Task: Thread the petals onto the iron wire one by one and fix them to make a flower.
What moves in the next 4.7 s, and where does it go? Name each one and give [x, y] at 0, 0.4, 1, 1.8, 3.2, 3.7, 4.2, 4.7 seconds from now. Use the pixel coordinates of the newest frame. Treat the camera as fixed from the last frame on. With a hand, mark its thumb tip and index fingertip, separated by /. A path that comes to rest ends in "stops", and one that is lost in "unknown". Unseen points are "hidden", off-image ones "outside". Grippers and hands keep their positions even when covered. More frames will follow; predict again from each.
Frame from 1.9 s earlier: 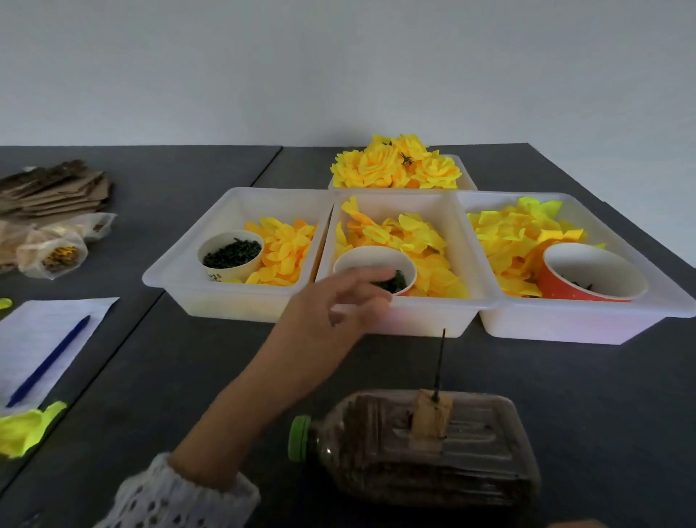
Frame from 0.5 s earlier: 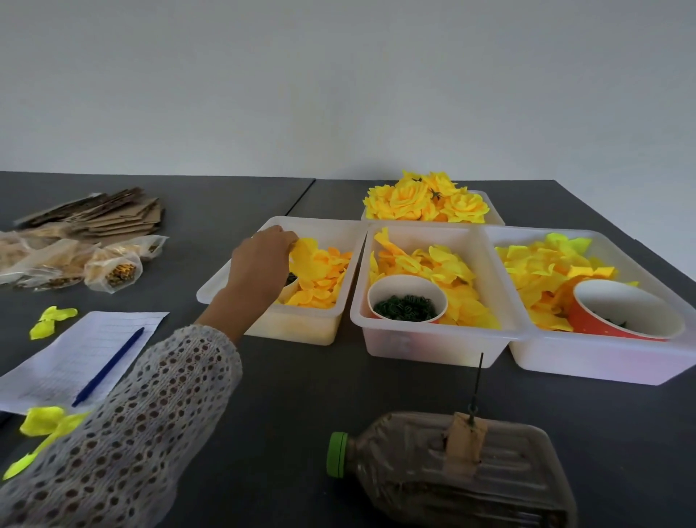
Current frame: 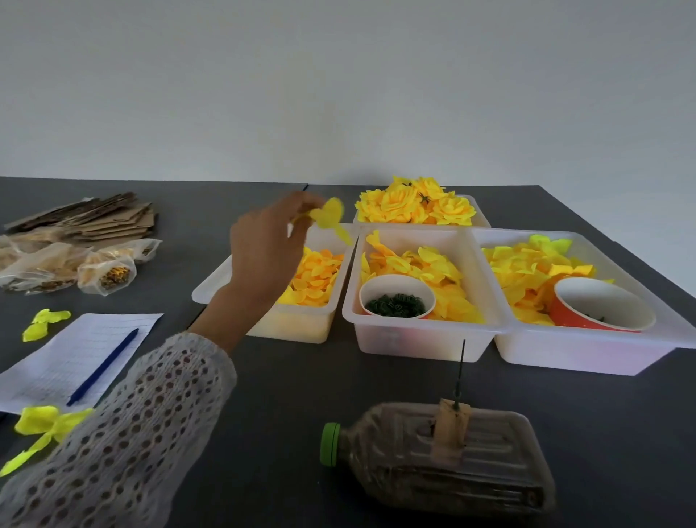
small yellow four-lobed petal: hidden hidden [475, 330] [490, 313] [477, 308] [473, 322] [467, 341] [465, 344]

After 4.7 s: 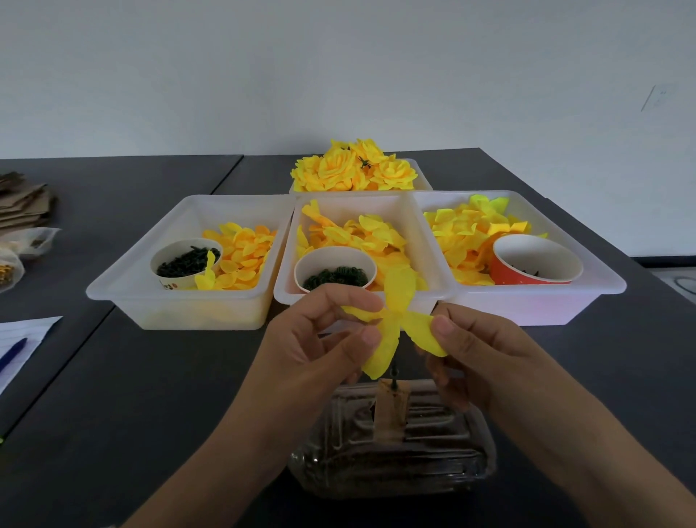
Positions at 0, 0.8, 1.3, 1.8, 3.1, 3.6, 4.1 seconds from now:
small yellow four-lobed petal: [395, 318] [396, 382] [403, 395] [398, 381] stops
small green plastic cap: hidden hidden hidden hidden [378, 270] [389, 308] [383, 342]
left hand: [396, 342]/[388, 314] [383, 394]/[390, 361] [434, 352]/[448, 363] [453, 371]/[422, 379] [449, 369]/[424, 378] [447, 365]/[419, 385] [445, 364]/[417, 386]
right hand: [428, 323]/[434, 363] [425, 387]/[437, 423] [442, 262]/[446, 279] [320, 277]/[327, 278] [378, 264]/[379, 252] [387, 299]/[383, 288] [373, 299]/[382, 313]

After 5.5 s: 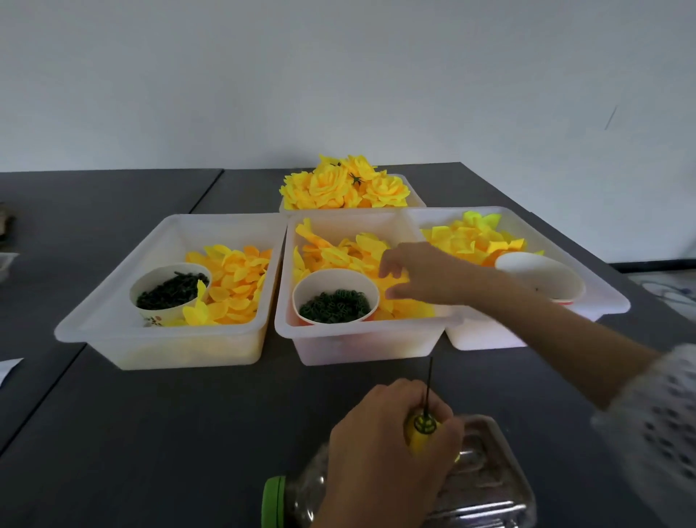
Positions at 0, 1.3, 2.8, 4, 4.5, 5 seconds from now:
small yellow four-lobed petal: [420, 434] [435, 461] [435, 461] hidden hidden hidden
yellow round-lobed petal: hidden [426, 367] [439, 371] [431, 454] stops
yellow round-lobed petal: hidden hidden hidden hidden [428, 342] [429, 364]
left hand: [463, 410]/[443, 392] [402, 341]/[404, 331] [376, 349]/[405, 339] [336, 356]/[345, 344] [375, 330]/[391, 400] [356, 357]/[375, 426]
right hand: [383, 290]/[379, 274] [477, 365]/[466, 375] [481, 366]/[498, 407] [396, 243]/[397, 249] [471, 295]/[502, 346] [459, 336]/[470, 375]

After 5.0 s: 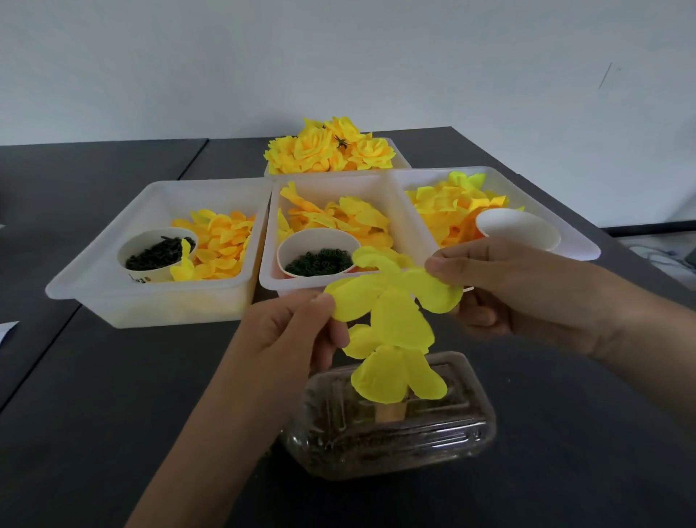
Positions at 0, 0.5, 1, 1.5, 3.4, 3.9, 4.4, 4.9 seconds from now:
yellow round-lobed petal: [395, 293] [400, 298] [403, 296] [398, 344] [400, 363] stops
left hand: [328, 291]/[345, 349] [347, 283]/[351, 321] [340, 285]/[349, 320] [350, 320]/[343, 364] [348, 276]/[330, 327] [320, 275]/[329, 323] [328, 279]/[342, 330] [319, 288]/[333, 337]
right hand: [423, 268]/[432, 301] [433, 270]/[441, 302] [436, 264]/[452, 296] [423, 321]/[451, 351] [437, 199]/[454, 198] [442, 193]/[457, 196] [462, 181]/[467, 194] [452, 255]/[453, 231]

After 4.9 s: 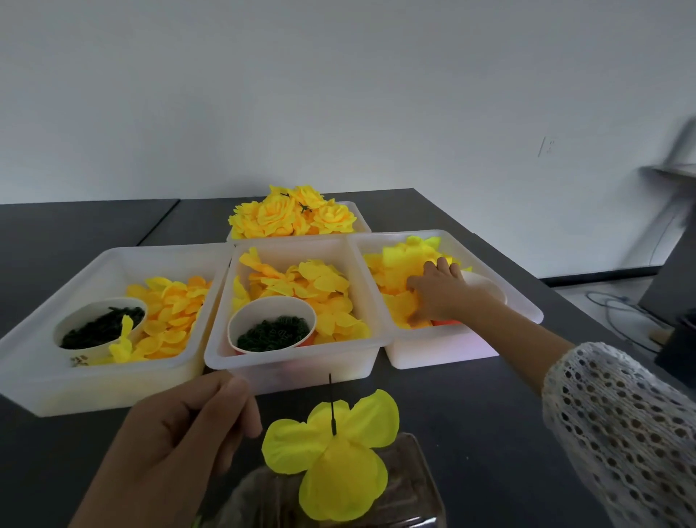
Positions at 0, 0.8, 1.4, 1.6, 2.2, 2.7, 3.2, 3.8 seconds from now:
large yellow pointed petal: [411, 265] [364, 289] [347, 359] [344, 362] [345, 377] [351, 377] [347, 371] [344, 378]
left hand: [238, 389]/[257, 440] [224, 327]/[322, 396] [299, 365]/[322, 394] [276, 361]/[318, 386] [297, 405]/[300, 498] [289, 411]/[304, 489] [299, 407]/[312, 481] [300, 396]/[307, 491]
right hand: [410, 318]/[410, 294] [383, 273]/[380, 285] [387, 276]/[376, 371] [368, 318]/[394, 384] [346, 347]/[384, 378] [358, 331]/[364, 368] [354, 336]/[372, 368] [344, 333]/[370, 370]

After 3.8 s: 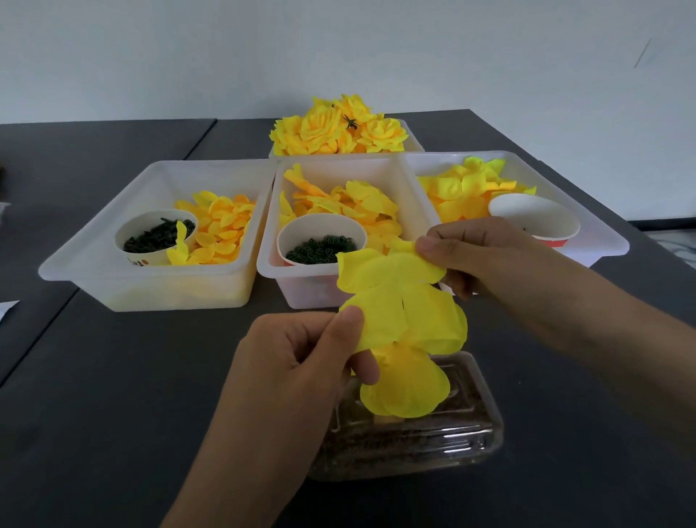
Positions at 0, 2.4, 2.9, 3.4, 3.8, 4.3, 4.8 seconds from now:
large yellow pointed petal: [401, 293] [391, 358] stops
large yellow pointed petal: hidden hidden hidden hidden [413, 267] [401, 292] [407, 290]

